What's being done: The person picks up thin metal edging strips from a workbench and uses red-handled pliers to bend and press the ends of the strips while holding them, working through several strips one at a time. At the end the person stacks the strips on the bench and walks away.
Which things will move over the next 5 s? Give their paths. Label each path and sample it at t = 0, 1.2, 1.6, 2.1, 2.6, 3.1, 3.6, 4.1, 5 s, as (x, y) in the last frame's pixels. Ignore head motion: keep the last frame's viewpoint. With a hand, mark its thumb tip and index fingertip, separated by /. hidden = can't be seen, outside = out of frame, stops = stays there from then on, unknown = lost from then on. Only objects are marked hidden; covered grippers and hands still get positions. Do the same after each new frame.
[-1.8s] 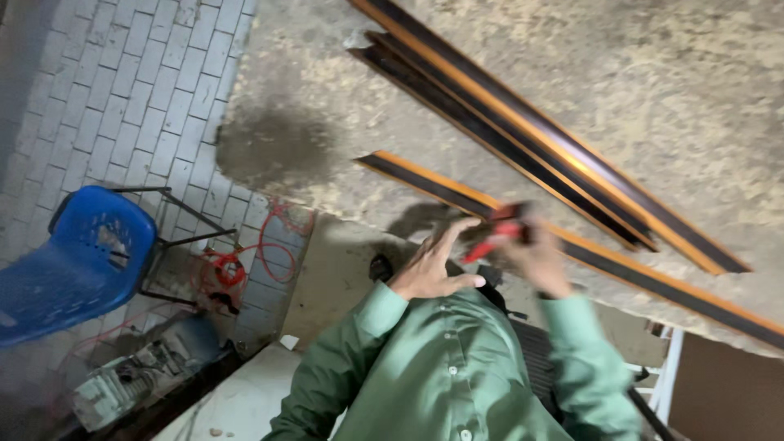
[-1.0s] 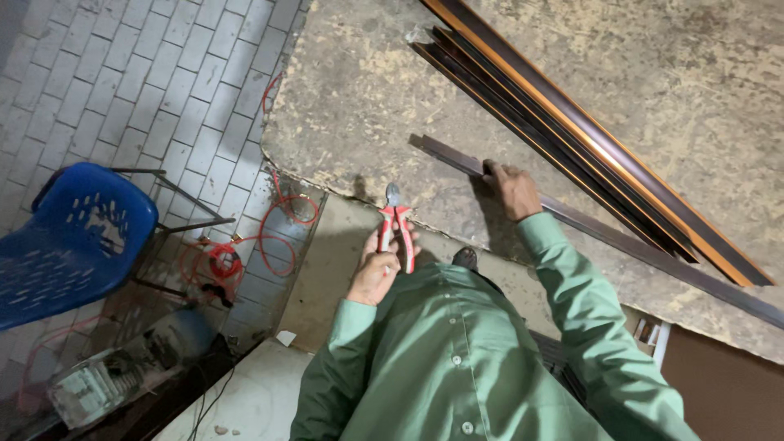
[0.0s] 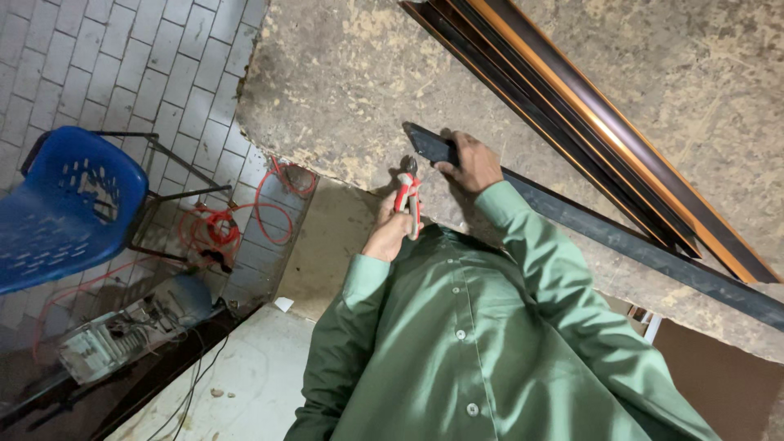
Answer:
red-handled pliers: (408, 194) (416, 181) (411, 183) (410, 184) (415, 185) (354, 204) (349, 219) (390, 222) (395, 227)
long black and orange edging strip: (600, 233) (598, 229) (588, 227) (579, 222) (576, 221) (578, 217) (580, 232) (624, 259) (589, 256)
left hand: (410, 220)/(417, 183) (419, 207)/(426, 179) (408, 197)/(422, 180) (404, 202)/(419, 184) (406, 201)/(419, 185) (358, 224)/(366, 206) (344, 252)/(359, 220) (378, 270)/(402, 230) (388, 277)/(417, 231)
right hand: (438, 166)/(447, 136) (438, 167)/(446, 132) (434, 166)/(440, 131) (437, 167)/(443, 134) (442, 167)/(446, 135) (442, 165)/(449, 127) (442, 187)/(453, 152) (490, 224)/(492, 184) (440, 201)/(453, 172)

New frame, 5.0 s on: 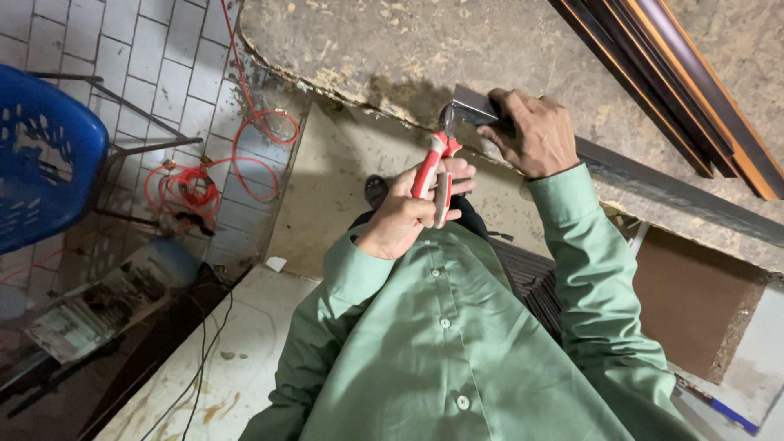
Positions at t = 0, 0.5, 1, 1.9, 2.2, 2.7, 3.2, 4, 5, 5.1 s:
red-handled pliers: (439, 159) (434, 157) (421, 163) (396, 159) (492, 221) (499, 231) (504, 222) (499, 313) (445, 315) (444, 316)
long black and orange edging strip: (637, 181) (628, 178) (608, 180) (561, 183) (569, 179) (576, 179) (575, 174) (545, 256) (508, 254) (510, 256)
left hand: (435, 214)/(461, 163) (423, 211)/(430, 181) (411, 213)/(419, 194) (393, 234)/(426, 167) (448, 303)/(503, 235) (457, 308)/(508, 257) (453, 283)/(472, 270) (442, 346)/(473, 314) (408, 306)/(394, 303) (406, 302)/(390, 302)
right hand: (478, 131)/(494, 97) (472, 130)/(486, 99) (467, 123)/(478, 98) (547, 175)/(567, 118) (526, 184)/(568, 129) (545, 185)/(581, 133) (564, 175)/(599, 118) (530, 256)/(565, 260) (470, 275)/(484, 259) (471, 280)/(484, 261)

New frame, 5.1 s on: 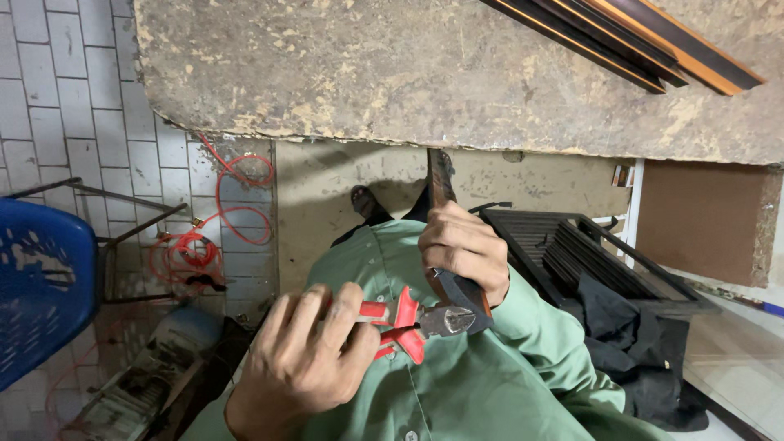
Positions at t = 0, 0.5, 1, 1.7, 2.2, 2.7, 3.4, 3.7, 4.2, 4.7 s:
red-handled pliers: (402, 325) (399, 327) (397, 333) (398, 341) (399, 338) (403, 312) (404, 331) stops
long black and orange edging strip: (450, 245) (457, 249) (452, 247) (456, 255) (453, 259) (459, 244) (457, 254) (465, 251) stops
left hand: (361, 321)/(342, 327) (359, 327)/(344, 328) (343, 368)/(363, 347) (315, 387)/(370, 350) (321, 393)/(338, 359) (342, 353)/(368, 317) (329, 384)/(359, 339) (320, 368)/(374, 324) (337, 365)/(371, 332) (359, 355)/(370, 335)
right hand: (420, 281)/(425, 258) (418, 271)/(428, 256) (420, 271)/(429, 255) (420, 280)/(429, 260) (424, 293)/(429, 266) (426, 261)/(436, 244) (424, 276)/(437, 255) (430, 263)/(441, 252) (432, 259)/(442, 247) (431, 264)/(440, 253)

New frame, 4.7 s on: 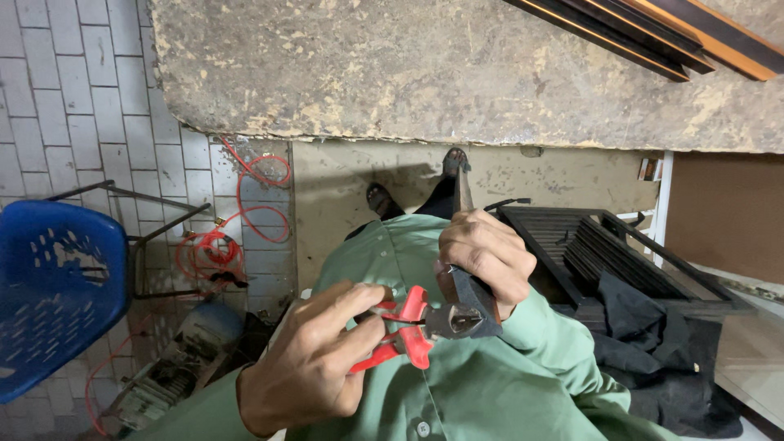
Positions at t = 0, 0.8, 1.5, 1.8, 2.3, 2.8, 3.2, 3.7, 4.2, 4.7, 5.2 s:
red-handled pliers: (408, 328) (408, 329) (415, 328) (418, 328) (413, 329) (414, 324) (422, 329) (418, 323) (420, 320) (425, 313) (432, 311)
left hand: (364, 350)/(374, 331) (368, 349)/(378, 316) (355, 340)/(368, 325) (381, 333)/(385, 315) (380, 335)/(394, 308) (348, 339)/(371, 321) (373, 338)/(382, 320) (378, 324)/(383, 308) (392, 323)/(399, 306) (410, 311)/(411, 293) (428, 305)/(407, 291)
right hand: (434, 260)/(442, 249) (429, 272)/(442, 256) (430, 277)/(443, 260) (430, 280)/(443, 260) (432, 280)/(443, 259) (433, 272)/(445, 253) (435, 273)/(448, 257) (431, 272)/(441, 254) (431, 270)/(441, 251) (432, 278)/(443, 250) (435, 290)/(449, 253)

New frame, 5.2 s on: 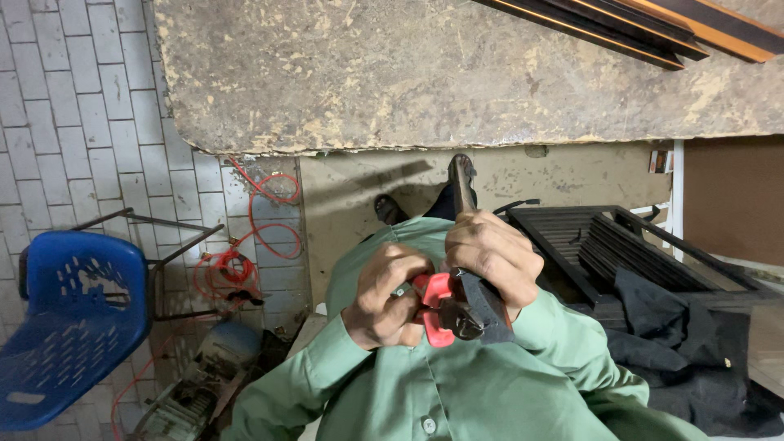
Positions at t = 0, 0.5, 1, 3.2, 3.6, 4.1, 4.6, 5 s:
red-handled pliers: (435, 309) (423, 315) (424, 311) (268, 102) stops
long black and orange edging strip: (470, 251) (473, 247) (500, 245) (452, 164) outside outside outside outside
short black and orange edging strip: (600, 21) (600, 21) (600, 21) (600, 21) (600, 21) (600, 21) outside outside
left hand: (435, 307)/(413, 295) (394, 327)/(409, 297) (422, 319)/(436, 295) (505, 168)/(515, 151) (494, 70)/(522, 22) (370, 196)/(351, 163) (354, 194)/(330, 164) (364, 161)/(340, 128)
right hand: (438, 289)/(450, 252) (443, 276)/(455, 252) (478, 242)/(484, 237) (633, 201)/(664, 134) (608, 98)/(614, 34) outside (512, 36)/outside (518, 34)/outside

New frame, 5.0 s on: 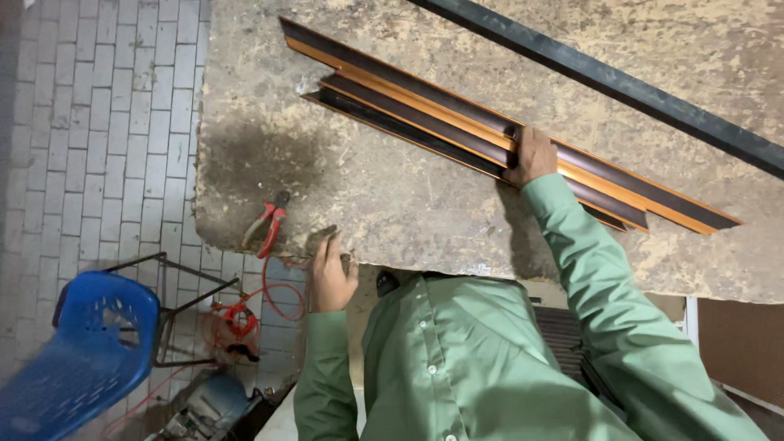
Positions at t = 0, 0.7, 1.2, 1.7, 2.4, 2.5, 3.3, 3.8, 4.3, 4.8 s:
red-handled pliers: (270, 222) (270, 222) (270, 222) (270, 222) (270, 222) (277, 211) (321, 305) (343, 379) (329, 387) (321, 385)
short black and orange edging strip: (485, 153) (479, 256) (464, 264) (377, 305) (359, 336) (358, 347) (396, 349) (371, 397) (370, 394) (371, 389)
left hand: (354, 259)/(336, 230) (367, 202)/(343, 200) (302, 221)/(293, 208) (368, 250)/(357, 241) (317, 223)/(299, 208) (298, 215)/(273, 200) (333, 340)/(335, 307) (319, 389)/(346, 363) (307, 385)/(330, 369) (303, 385)/(317, 372)
right hand: (501, 168)/(520, 133) (535, 267)/(532, 268) (490, 275)/(491, 269) (423, 314)/(442, 237) (433, 289)/(437, 263) (435, 304)/(438, 272) (418, 323)/(427, 313) (400, 362)/(402, 358) (393, 371)/(392, 364) (383, 372)/(389, 359)

